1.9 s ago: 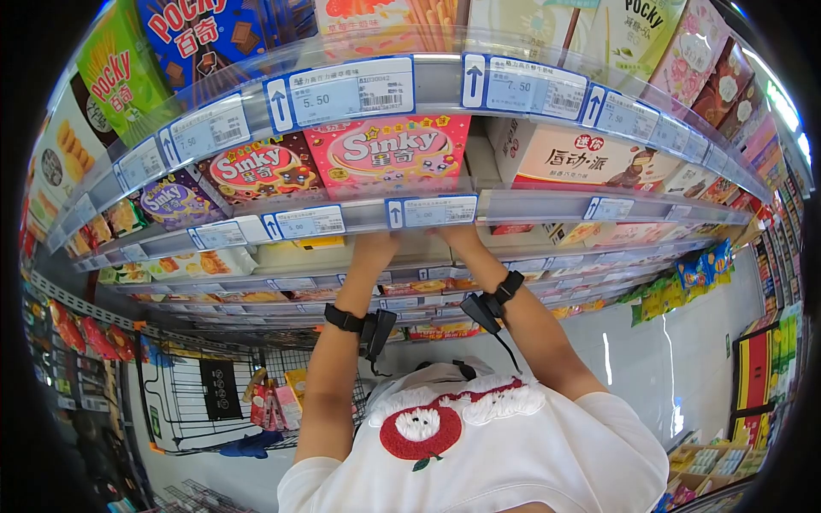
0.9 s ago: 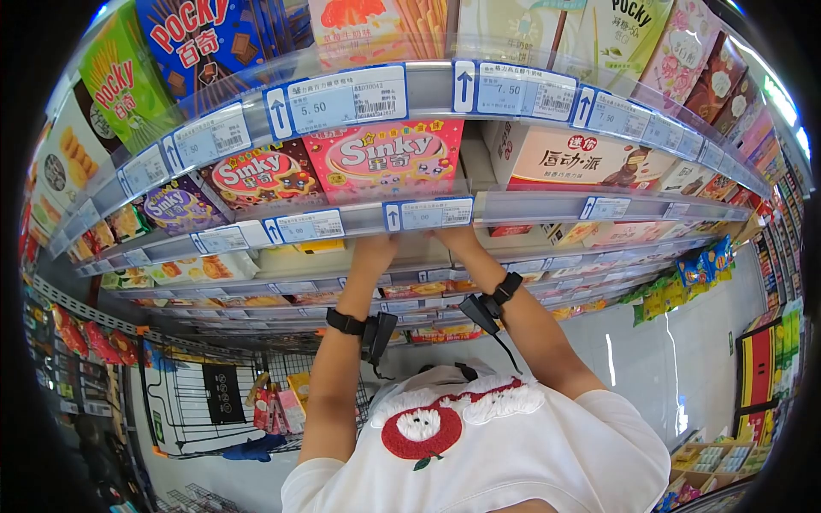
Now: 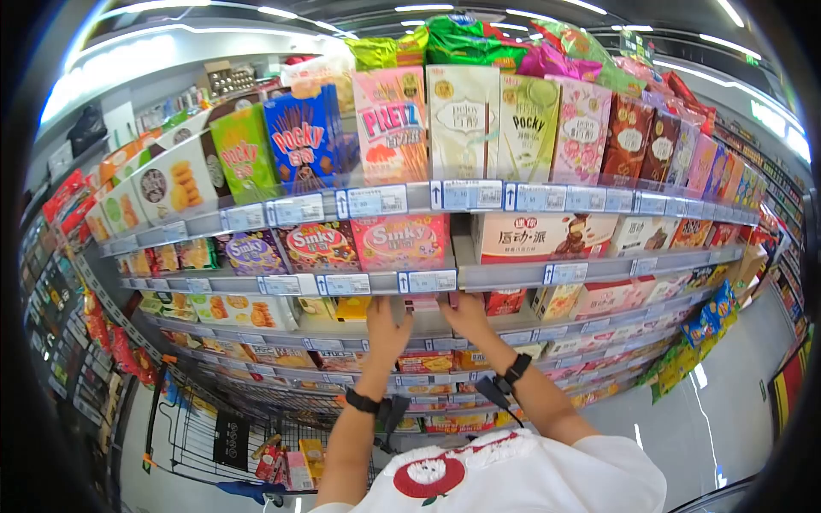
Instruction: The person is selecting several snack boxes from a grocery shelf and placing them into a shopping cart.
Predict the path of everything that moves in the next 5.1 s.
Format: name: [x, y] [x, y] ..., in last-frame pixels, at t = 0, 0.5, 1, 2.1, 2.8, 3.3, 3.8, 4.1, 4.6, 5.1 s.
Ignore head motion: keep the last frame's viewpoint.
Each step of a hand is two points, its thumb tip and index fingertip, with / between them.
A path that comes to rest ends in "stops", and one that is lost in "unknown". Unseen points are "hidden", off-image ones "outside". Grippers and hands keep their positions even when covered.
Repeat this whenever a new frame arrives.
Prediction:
red Pejoy snack box: [268, 459] [268, 459] [268, 459] [265, 461] [284, 467] [274, 460] [269, 466] [302, 500] [393, 496] [455, 426]
left hand: [407, 312]/[390, 290] [440, 459]/[436, 446] outside [230, 448]/[235, 451] [250, 458]/[258, 464] [240, 441]/[247, 447] [230, 448]/[238, 457] [249, 497]/[264, 507] [342, 505]/outside [402, 458]/[410, 440]
right hand: [443, 297]/[446, 282] [455, 425]/[454, 417] [371, 492]/[369, 490] [266, 456]/[268, 461] [257, 455]/[260, 461] [257, 445]/[257, 451] [242, 462]/[244, 452] outside outside [437, 462]/[447, 439]

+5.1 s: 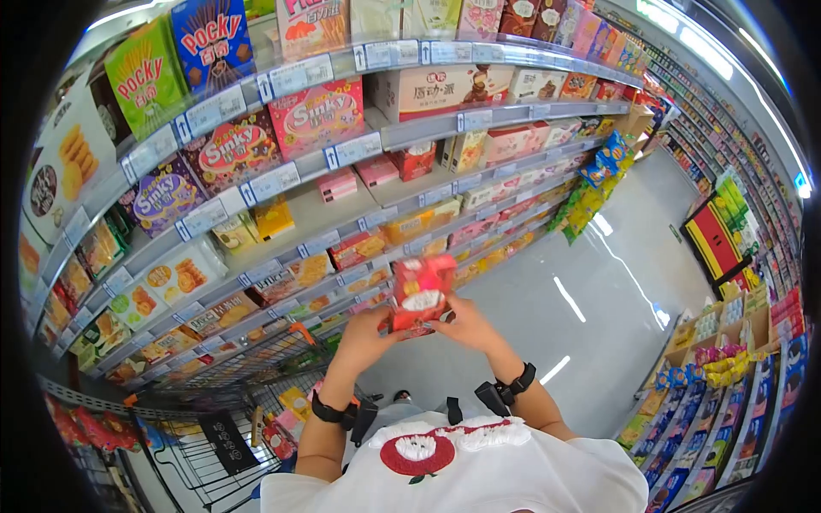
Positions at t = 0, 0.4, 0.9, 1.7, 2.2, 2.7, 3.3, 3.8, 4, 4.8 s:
red Pejoy snack box: [421, 294] [452, 238] [446, 174] [427, 161] [427, 164] [425, 166] [424, 165] [422, 168] [423, 166] [426, 163]
left hand: [401, 336]/[398, 315] [409, 247]/[412, 224] [421, 183]/[419, 166] [423, 178]/[404, 176] [418, 179]/[407, 178] [414, 180]/[399, 168] [410, 180]/[400, 168] [409, 178]/[400, 168] [411, 177]/[400, 166] [479, 161]/[458, 130]
right hand: [434, 324]/[431, 297] [450, 238]/[449, 214] [456, 173]/[451, 153] [440, 168]/[442, 151] [441, 171]/[445, 152] [438, 170]/[443, 155] [436, 170]/[442, 155] [433, 171]/[439, 156] [433, 171]/[440, 154] [492, 139]/[490, 126]

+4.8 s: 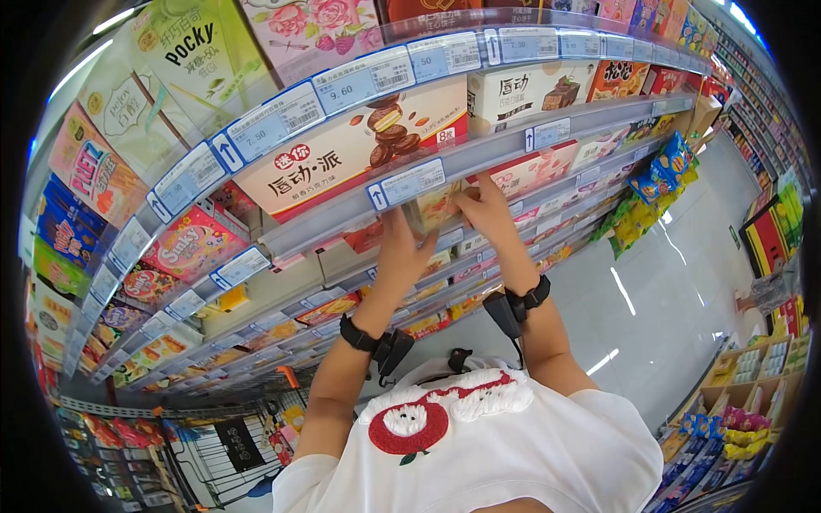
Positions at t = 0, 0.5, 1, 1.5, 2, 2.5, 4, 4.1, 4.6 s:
pale yellow snack box: [437, 205] [437, 211] [436, 213] [438, 211] [439, 210] [438, 211] [421, 212] stops
left hand: [434, 234]/[399, 190] [423, 211]/[405, 180] [420, 210]/[408, 184] [423, 212]/[411, 182] [423, 209]/[411, 184] [425, 211]/[409, 188] [299, 508]/[294, 502] [285, 502]/[279, 496] [253, 460]/[251, 457]
right hand: [459, 195]/[462, 168] [446, 193]/[439, 183] [443, 195]/[441, 182] [436, 200]/[443, 177] [441, 201]/[443, 195] [437, 202]/[443, 193] [305, 482]/[300, 475] [307, 468]/[309, 460] [288, 440]/[295, 440]

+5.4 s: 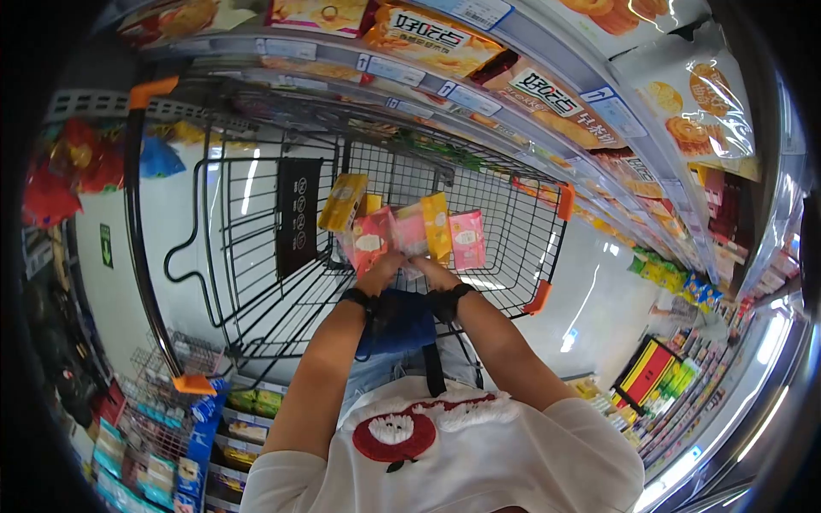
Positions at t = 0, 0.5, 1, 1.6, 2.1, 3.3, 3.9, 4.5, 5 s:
pink Pejoy snack box: [409, 231] [415, 239] [519, 343] [630, 440] [672, 396] [691, 378] [677, 359] [653, 335] [656, 341]
left hand: [403, 257]/[404, 259] [416, 258]/[419, 261] [503, 357]/[506, 340] [613, 464]/[621, 450] [670, 419]/[666, 415] [698, 371]/[701, 368] [685, 355]/[685, 352] [662, 329]/[658, 322] [664, 334]/[663, 330]
right hand: [409, 257]/[406, 256] [430, 273]/[429, 268] [526, 394]/[531, 364] [623, 468]/[634, 449] [677, 418]/[677, 400] [693, 401]/[701, 405] [678, 376]/[689, 373] [662, 351]/[672, 341] [664, 362]/[677, 351]

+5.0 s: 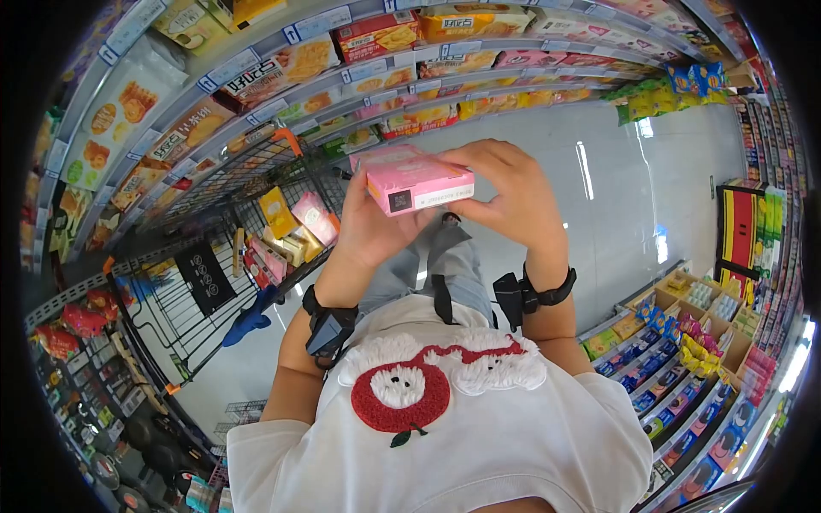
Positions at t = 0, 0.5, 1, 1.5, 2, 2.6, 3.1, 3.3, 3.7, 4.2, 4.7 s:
pink Pejoy snack box: [412, 178] [408, 175] [422, 177] [443, 175] [432, 130] [382, 163] [365, 175] [373, 175] [373, 181] [421, 145] [505, 82]
left hand: [356, 163]/[413, 151] [344, 165]/[400, 139] [377, 170]/[418, 155] [382, 153]/[439, 143] [390, 116]/[421, 108] [351, 151]/[377, 143] [335, 168]/[358, 157] [344, 166]/[366, 156] [344, 174]/[364, 164] [390, 134]/[413, 126] [495, 74]/[506, 66]
right hand: [451, 198]/[451, 157] [460, 199]/[458, 153] [465, 195]/[463, 155] [487, 198]/[485, 157] [507, 137]/[508, 110] [447, 272]/[451, 267] [441, 269]/[446, 273] [432, 278]/[439, 274] [417, 282]/[419, 282] [482, 203]/[485, 204] [541, 98]/[516, 108]

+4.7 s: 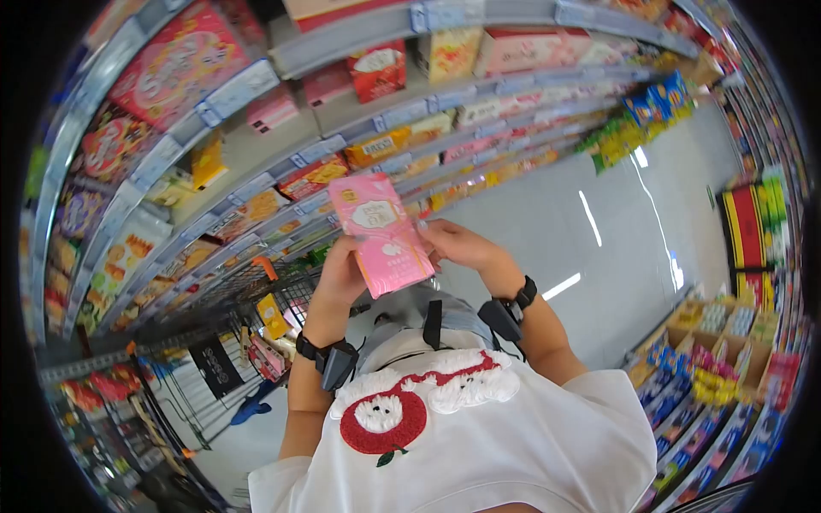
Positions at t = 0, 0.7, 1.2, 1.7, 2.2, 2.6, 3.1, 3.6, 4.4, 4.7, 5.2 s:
pink Pejoy snack box: [381, 233] [353, 203] [325, 173] [327, 137] [321, 128] [321, 111] [324, 102] [320, 96] [317, 97] stops
left hand: [360, 238]/[381, 216] [317, 209]/[335, 195] [316, 214]/[301, 179] [311, 183]/[300, 160] [302, 148]/[301, 136] [298, 124]/[300, 113] [295, 111]/[301, 105] [340, 111]/[341, 84] [308, 143]/[304, 125] [307, 135]/[304, 117] [315, 136]/[309, 107]
right hand: [419, 237]/[403, 248] [379, 189]/[373, 194] [358, 190]/[348, 164] [352, 158]/[351, 139] [342, 132]/[339, 128] [348, 113]/[349, 108] [351, 99]/[354, 100] [350, 78]/[349, 79] [345, 83]/[346, 80] [344, 81]/[345, 78] [351, 87]/[345, 84]

